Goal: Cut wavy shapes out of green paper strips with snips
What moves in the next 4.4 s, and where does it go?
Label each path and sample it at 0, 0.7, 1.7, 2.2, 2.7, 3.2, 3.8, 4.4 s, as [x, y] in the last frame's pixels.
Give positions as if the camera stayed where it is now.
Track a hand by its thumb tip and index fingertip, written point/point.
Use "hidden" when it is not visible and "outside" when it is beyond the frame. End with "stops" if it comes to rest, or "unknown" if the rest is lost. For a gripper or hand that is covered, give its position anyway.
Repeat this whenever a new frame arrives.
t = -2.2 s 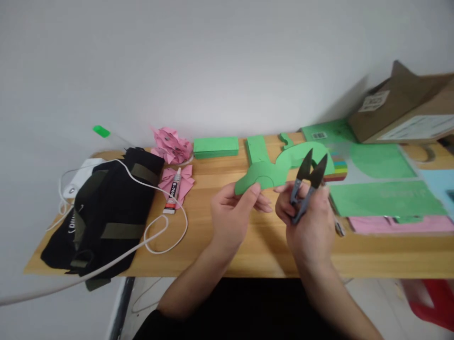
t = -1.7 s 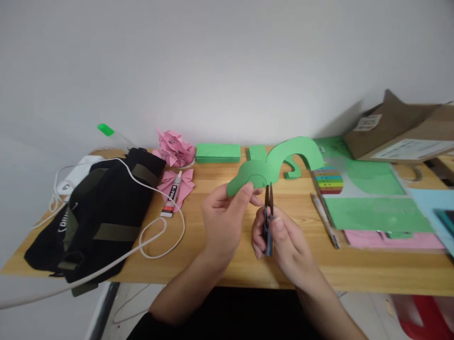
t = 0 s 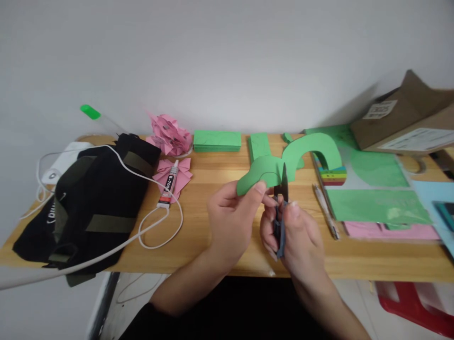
gray-handled thread snips: [282, 206] [281, 205] [283, 201] [309, 153] [301, 154] [303, 157] [305, 159] [306, 160]
wavy green paper with drawn outline: [280, 167] [278, 166] [278, 162] hidden hidden [287, 54] [288, 57] hidden
left hand: [263, 179]/[270, 196] [262, 180]/[270, 197] [260, 175]/[269, 194] [260, 89]/[283, 125] [252, 94]/[275, 130] [252, 97]/[280, 127] [254, 100]/[277, 132] [254, 100]/[274, 136]
right hand: [287, 198]/[269, 228] [285, 198]/[272, 231] [286, 195]/[276, 236] [318, 130]/[269, 182] [313, 137]/[285, 200] [315, 141]/[283, 200] [312, 143]/[291, 201] [322, 139]/[299, 204]

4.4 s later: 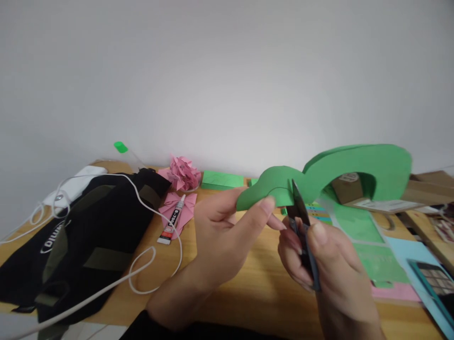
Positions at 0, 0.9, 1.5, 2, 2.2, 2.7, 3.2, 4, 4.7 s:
gray-handled thread snips: [303, 230] [305, 232] [306, 233] [310, 235] [340, 253] [322, 188] [327, 191] [351, 218] [302, 240]
wavy green paper with drawn outline: [298, 182] [297, 184] [297, 186] [295, 182] [274, 172] [299, 228] [307, 227] [291, 183] [296, 183]
left hand: [275, 197]/[287, 223] [272, 196]/[283, 219] [272, 194]/[282, 218] [269, 192]/[274, 217] [254, 181]/[261, 202] [284, 227]/[281, 245] [292, 220]/[282, 238] [271, 184]/[272, 200] [272, 187]/[270, 204]
right hand: [312, 221]/[299, 263] [311, 218]/[304, 268] [314, 221]/[310, 269] [316, 223]/[312, 264] [350, 238]/[327, 273] [302, 223]/[315, 225] [306, 222]/[325, 228] [377, 204]/[322, 233] [309, 225]/[281, 252]

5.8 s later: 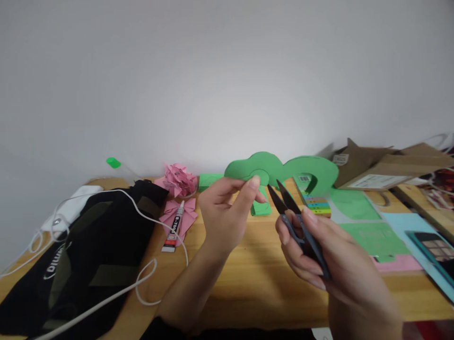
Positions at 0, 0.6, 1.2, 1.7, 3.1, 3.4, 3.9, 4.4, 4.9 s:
gray-handled thread snips: [298, 227] [291, 211] [285, 203] [285, 203] [293, 210] [293, 210] [291, 208] [287, 215] [294, 217]
wavy green paper with drawn outline: [278, 171] [286, 175] [287, 177] [286, 177] [290, 184] [290, 183] [290, 182] [278, 176] [273, 175]
left hand: [257, 177]/[260, 195] [264, 181]/[265, 199] [263, 179]/[262, 200] [263, 180]/[264, 200] [265, 187]/[267, 211] [265, 186]/[267, 209] [264, 187]/[266, 208] [254, 180]/[256, 200] [253, 177]/[255, 199]
right hand: [298, 209]/[283, 243] [293, 196]/[274, 227] [288, 194]/[277, 226] [286, 196]/[280, 229] [293, 208]/[295, 243] [295, 207]/[295, 242] [293, 206]/[296, 244] [292, 211]/[279, 243] [293, 204]/[278, 226]

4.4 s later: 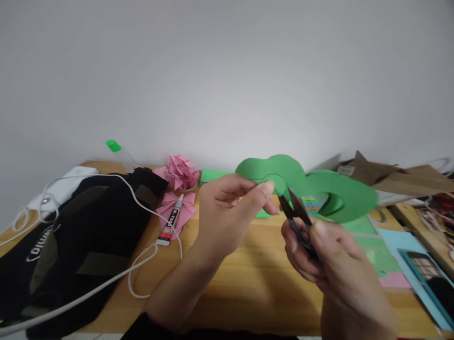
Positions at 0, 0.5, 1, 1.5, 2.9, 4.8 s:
gray-handled thread snips: [301, 224] [309, 227] [309, 208] [305, 207] [309, 211] [383, 256]
wavy green paper with drawn outline: [300, 182] [293, 180] [300, 182] [299, 181] [302, 184] [304, 265]
left hand: [272, 183]/[273, 205] [269, 180]/[269, 203] [282, 190]/[282, 216] [282, 190]/[280, 216] [283, 193]/[280, 219] [302, 247]/[265, 249]
right hand: [309, 221]/[288, 252] [313, 213]/[289, 234] [314, 201]/[301, 236] [311, 201]/[298, 235] [314, 202]/[294, 239] [413, 243]/[356, 267]

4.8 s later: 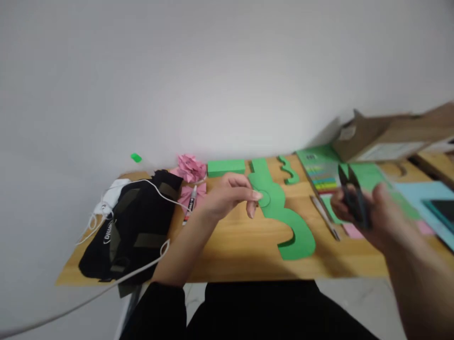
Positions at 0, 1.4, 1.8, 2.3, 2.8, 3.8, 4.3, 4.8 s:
gray-handled thread snips: [354, 197] [283, 194] [289, 190] [279, 205] [275, 198] [271, 196] stops
wavy green paper with drawn outline: [276, 209] [271, 199] [266, 194] [264, 185] [263, 184] [259, 183] stops
left hand: [271, 196]/[250, 205] [270, 196]/[263, 208] [263, 192]/[258, 202] [261, 188]/[259, 197] [262, 189]/[263, 199] [260, 188]/[260, 198] stops
right hand: [370, 179]/[339, 213] [272, 200]/[288, 208] [279, 192]/[281, 200] [279, 197]/[277, 222] [276, 189]/[274, 216] [272, 189]/[276, 217] stops

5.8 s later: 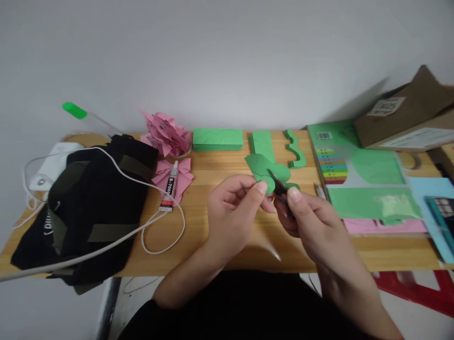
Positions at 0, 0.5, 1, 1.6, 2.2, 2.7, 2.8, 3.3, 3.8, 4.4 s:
gray-handled thread snips: [282, 192] [284, 192] [286, 194] [288, 197] [290, 199] [293, 200] [294, 201] [286, 205] [281, 213] [281, 226]
wavy green paper with drawn outline: [268, 172] [271, 173] [272, 175] [275, 178] [276, 181] [280, 181] [281, 182] [272, 189] [269, 197] [265, 211]
left hand: [267, 180]/[266, 196] [270, 183]/[267, 206] [272, 185]/[268, 207] [274, 189]/[268, 213] [280, 191]/[266, 214] [284, 194]/[270, 215] [285, 195]/[269, 217] [278, 199]/[265, 219] [270, 208]/[260, 226] [270, 226]/[254, 244]
right hand: [287, 187]/[287, 223] [288, 192]/[298, 228] [291, 194]/[301, 229] [293, 197]/[308, 230] [294, 200]/[310, 232] [298, 201]/[315, 233] [298, 202]/[316, 234] [291, 206]/[310, 239] [287, 211]/[309, 246] [286, 226]/[313, 258]

